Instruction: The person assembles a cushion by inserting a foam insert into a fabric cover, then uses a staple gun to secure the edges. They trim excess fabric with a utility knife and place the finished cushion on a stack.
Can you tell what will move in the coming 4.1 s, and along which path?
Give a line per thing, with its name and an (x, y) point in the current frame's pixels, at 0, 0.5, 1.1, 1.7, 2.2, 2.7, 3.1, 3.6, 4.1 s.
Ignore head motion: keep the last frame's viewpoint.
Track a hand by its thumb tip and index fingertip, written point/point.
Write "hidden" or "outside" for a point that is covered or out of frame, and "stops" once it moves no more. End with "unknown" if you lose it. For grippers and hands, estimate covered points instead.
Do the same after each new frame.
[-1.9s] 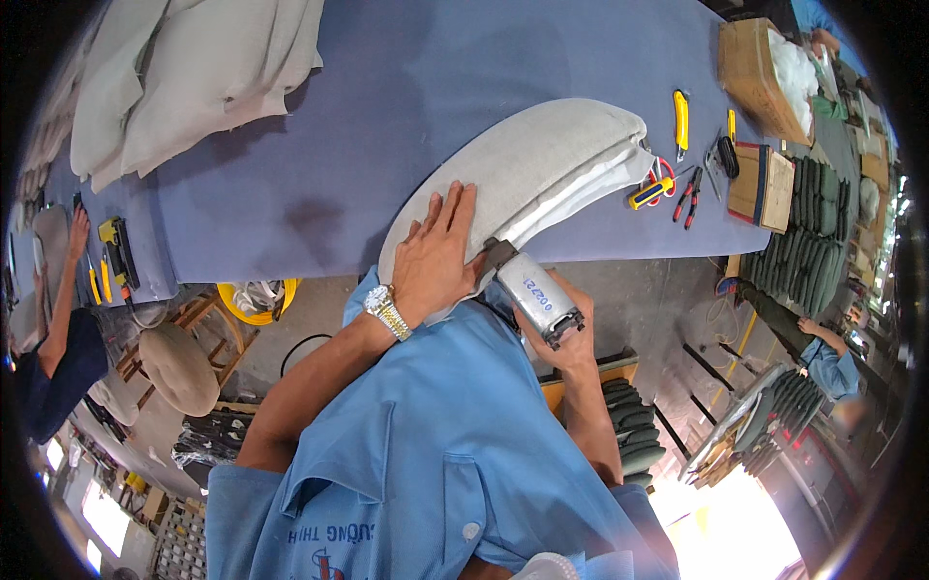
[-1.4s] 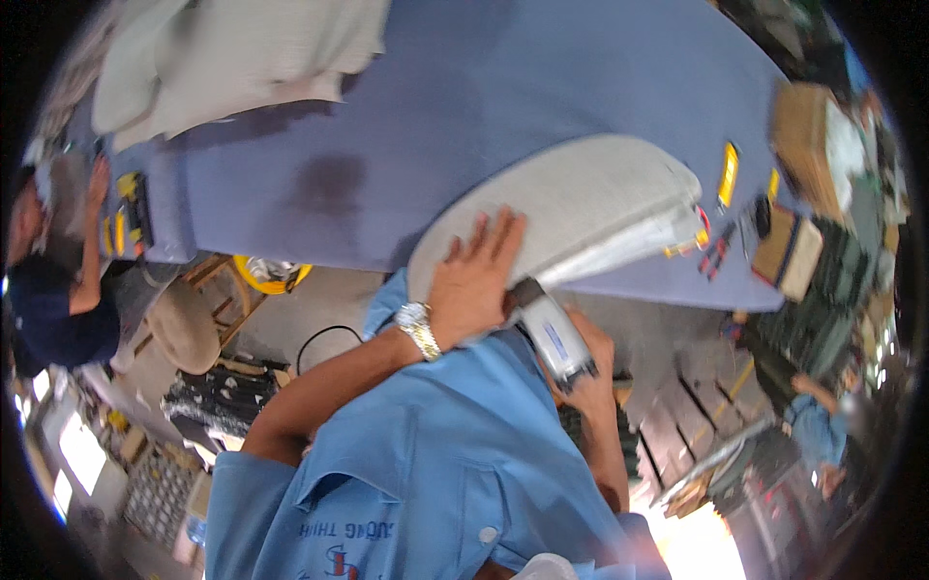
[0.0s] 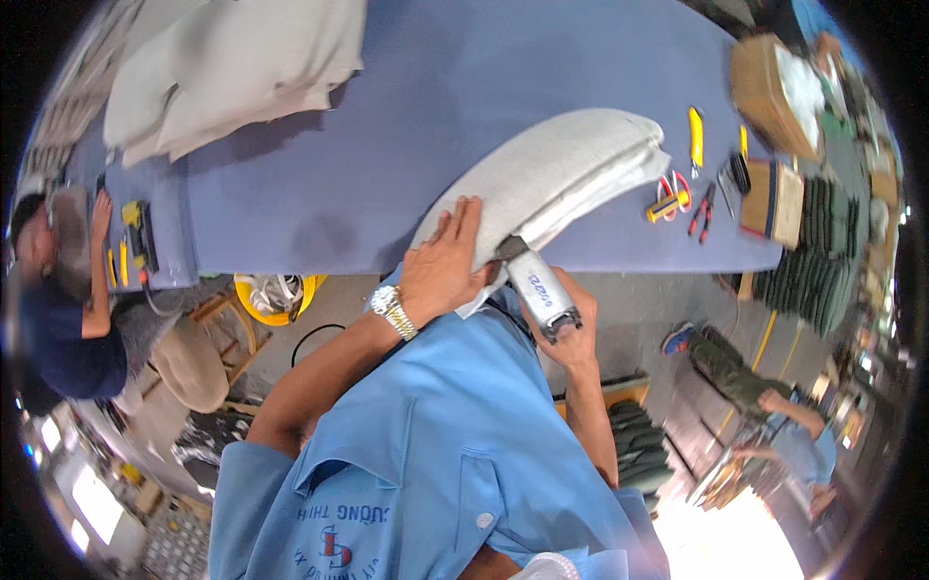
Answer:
silver pneumatic staple gun: (539, 289) (537, 300) (540, 302) (533, 305) (532, 308) (536, 286) (527, 284) (517, 304) (521, 292)
left hand: (483, 270)/(473, 197) (478, 272)/(471, 195) (486, 277)/(471, 204) (477, 275)/(474, 199) (477, 276)/(475, 200) (471, 281)/(477, 193) (470, 267)/(458, 197) (457, 276)/(452, 204) (454, 277)/(451, 194)
right hand: (525, 302)/(535, 275) (526, 319)/(533, 277) (526, 315)/(533, 282) (518, 317)/(528, 293) (515, 321)/(525, 298) (515, 310)/(527, 276) (508, 305)/(518, 275) (501, 317)/(509, 296) (503, 309)/(512, 282)

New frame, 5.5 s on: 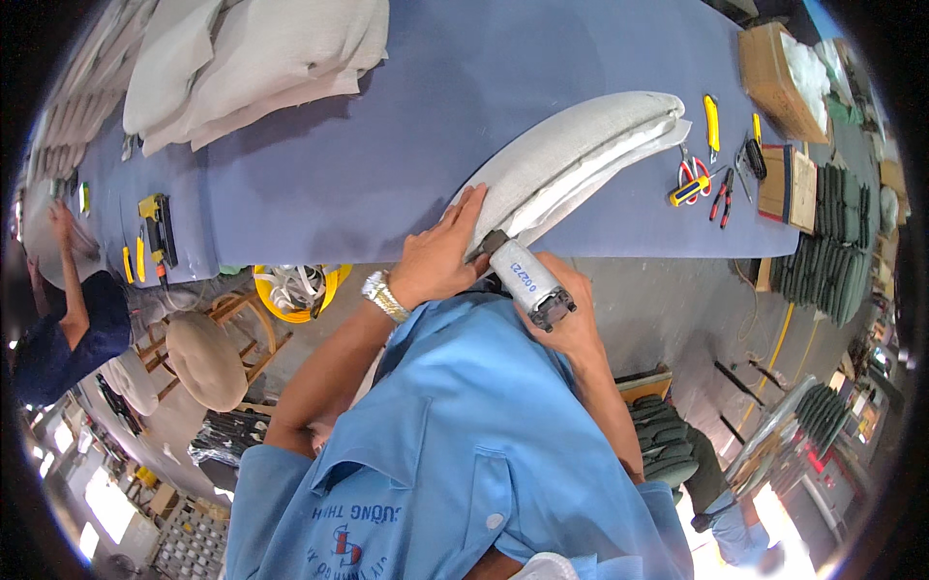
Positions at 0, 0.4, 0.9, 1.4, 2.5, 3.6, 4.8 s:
grey fabric cushion: (563, 159) (558, 156) (555, 157) (552, 151) (547, 162) (555, 193) (478, 140)
silver pneumatic staple gun: (525, 278) (528, 283) (516, 288) (509, 279) (589, 266) hidden (622, 194)
left hand: (479, 260)/(473, 185) (476, 262)/(465, 188) (473, 266)/(468, 196) (454, 259)/(450, 183) (481, 255)/(456, 194) (501, 306)/(471, 264) (449, 151)/(466, 137)
right hand: (516, 306)/(522, 263) (513, 300)/(520, 269) (504, 311)/(510, 272) (495, 299)/(500, 266) (570, 290)/(587, 260) (637, 148)/(625, 149) (581, 222)/(570, 215)

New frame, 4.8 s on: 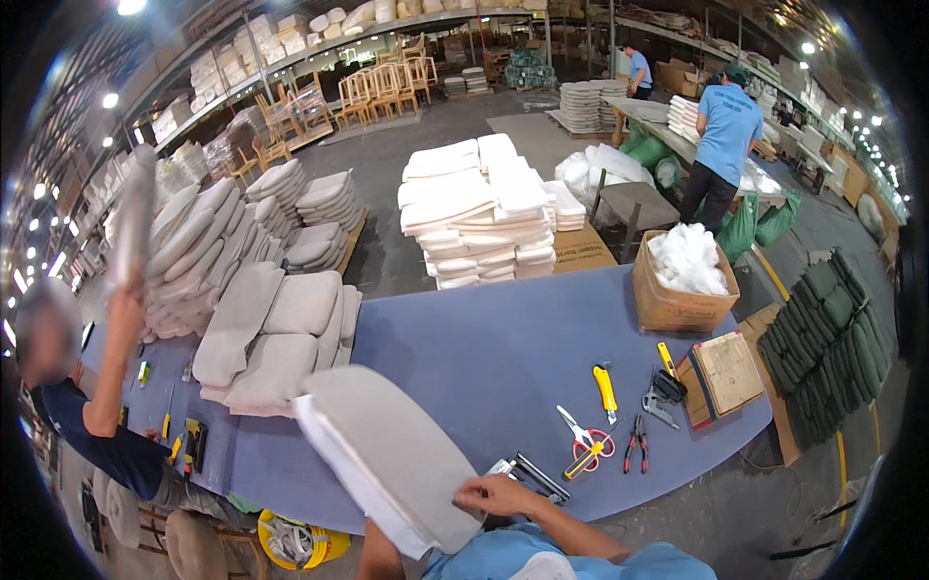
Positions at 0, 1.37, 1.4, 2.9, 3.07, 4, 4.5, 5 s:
grey fabric cushion: (389, 457) (407, 467) (405, 468) (412, 460) stops
yellow and black utility knife: (605, 390) (605, 390) (605, 390) (448, 364) (409, 374) (391, 392) (403, 401) (417, 419)
left hand: (375, 463)/(395, 455) (401, 482)/(376, 464) (396, 486)/(372, 469) (362, 387)/(361, 396) (363, 392)/(367, 397) (366, 389)/(372, 393) (366, 390)/(371, 396) (356, 395)/(361, 402)
right hand: (455, 508)/(461, 505) (462, 503)/(465, 490) (467, 501)/(470, 488) (434, 362)/(434, 354) (394, 376)/(392, 364) (380, 392)/(377, 380) (390, 400)/(388, 390) (404, 417)/(401, 406)

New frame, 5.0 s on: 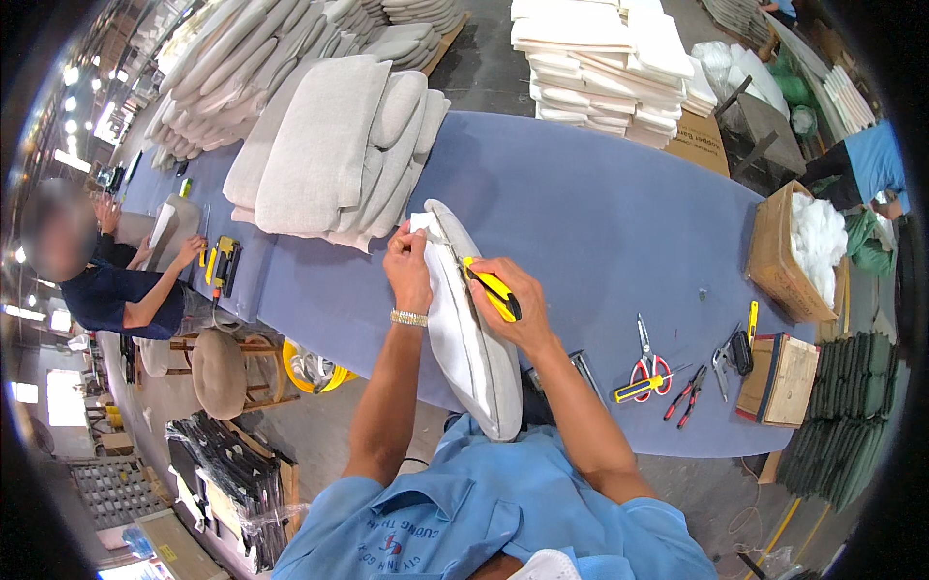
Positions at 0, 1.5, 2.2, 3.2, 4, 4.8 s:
grey fabric cushion: (470, 325) (475, 328) (473, 325) (468, 322) (468, 322) (458, 308)
yellow and black utility knife: (492, 290) (500, 259) (487, 261) (521, 338) (539, 415) (547, 436)
strip of excess fabric: hidden hidden hidden (432, 229) (460, 235) (510, 337)
left hand: (420, 231)/(424, 240) (447, 223)/(436, 212) (444, 226)/(433, 214) (432, 215)/(436, 225) (472, 196)/(451, 221) (514, 367)/(478, 377)
right hand: (477, 285)/(477, 270) (480, 255)/(485, 238) (471, 253)/(472, 240) (503, 329)/(505, 316) (521, 402)/(523, 390) (527, 423)/(529, 411)

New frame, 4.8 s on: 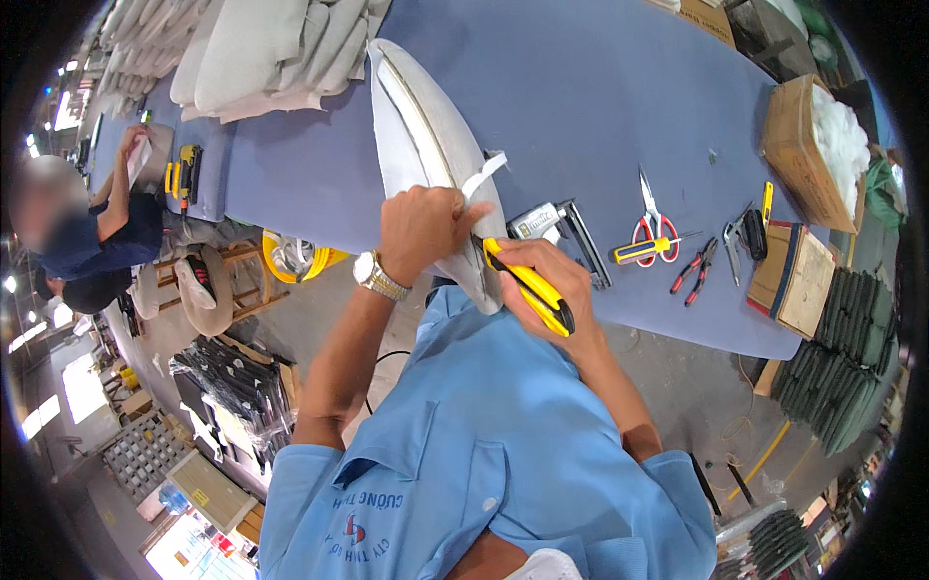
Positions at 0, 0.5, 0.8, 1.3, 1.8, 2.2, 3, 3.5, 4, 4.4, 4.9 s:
grey fabric cushion: (428, 159) (439, 154) (438, 153) (438, 156) (439, 178) (426, 169) (426, 169) (426, 169) (426, 169) (426, 169) (402, 170)
yellow and black utility knife: (528, 287) (540, 294) (546, 317) (581, 318) (668, 167) stops
strip of excess fabric: (482, 174) (506, 185) (504, 180) (474, 157) (398, 167) (461, 183) (451, 207) (322, 245) (263, 265) hidden hidden
left hand: (489, 209)/(447, 225) (498, 193)/(476, 218) (497, 186)/(477, 216) (467, 162)/(461, 202) (395, 201)/(410, 226) (507, 204)/(493, 199) (443, 217)/(439, 191) (309, 250)/(322, 240) (262, 264)/(264, 263) (317, 247)/(315, 248) (333, 212)/(352, 221)
right hand: (505, 275)/(507, 257) (520, 278)/(523, 260) (526, 302)/(530, 289) (553, 303)/(560, 289) (674, 166)/(696, 157) (484, 158)/(461, 153) (449, 205)/(449, 200) (327, 247)/(333, 235) (385, 256)/(392, 240) (469, 238)/(480, 236) (416, 193)/(411, 191)

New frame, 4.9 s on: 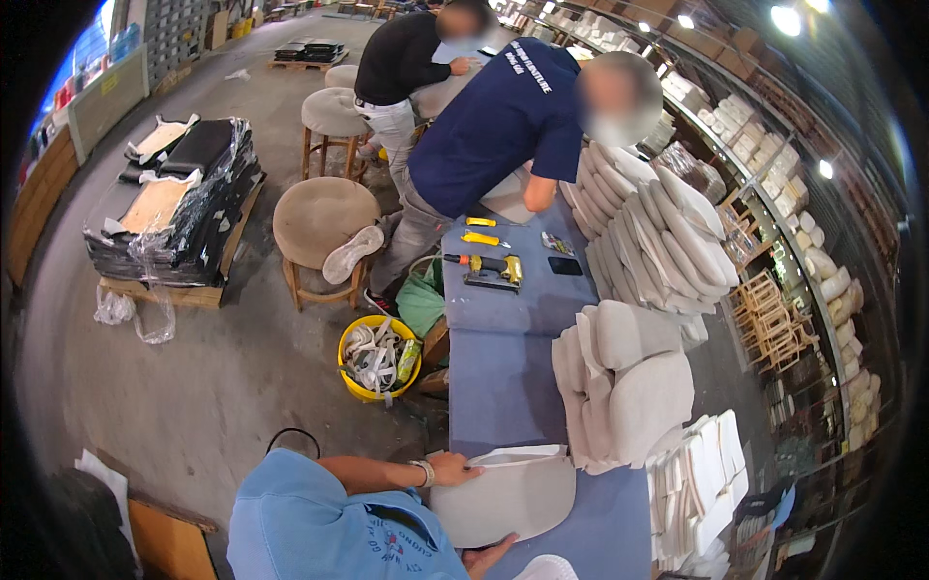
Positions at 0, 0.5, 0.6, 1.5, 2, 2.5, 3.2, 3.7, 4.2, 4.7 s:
grey fabric cushion: (504, 496) (538, 544) (547, 545) (527, 537) (534, 533) (541, 532) (555, 538) (569, 547) stops
left hand: (484, 475)/(461, 474) (496, 505)/(481, 505) (508, 512)/(500, 509) (532, 538)/(565, 515) (567, 534)/(598, 510) (591, 537)/(605, 511) (566, 542)/(566, 557) (565, 567)/(569, 547) (542, 575)/(552, 547) outside/(559, 549)
right hand: (519, 536)/(505, 521) (532, 569)/(546, 572) (538, 560)/(556, 567) outside outside outside outside outside outside/(573, 569) (589, 530)/(599, 519)

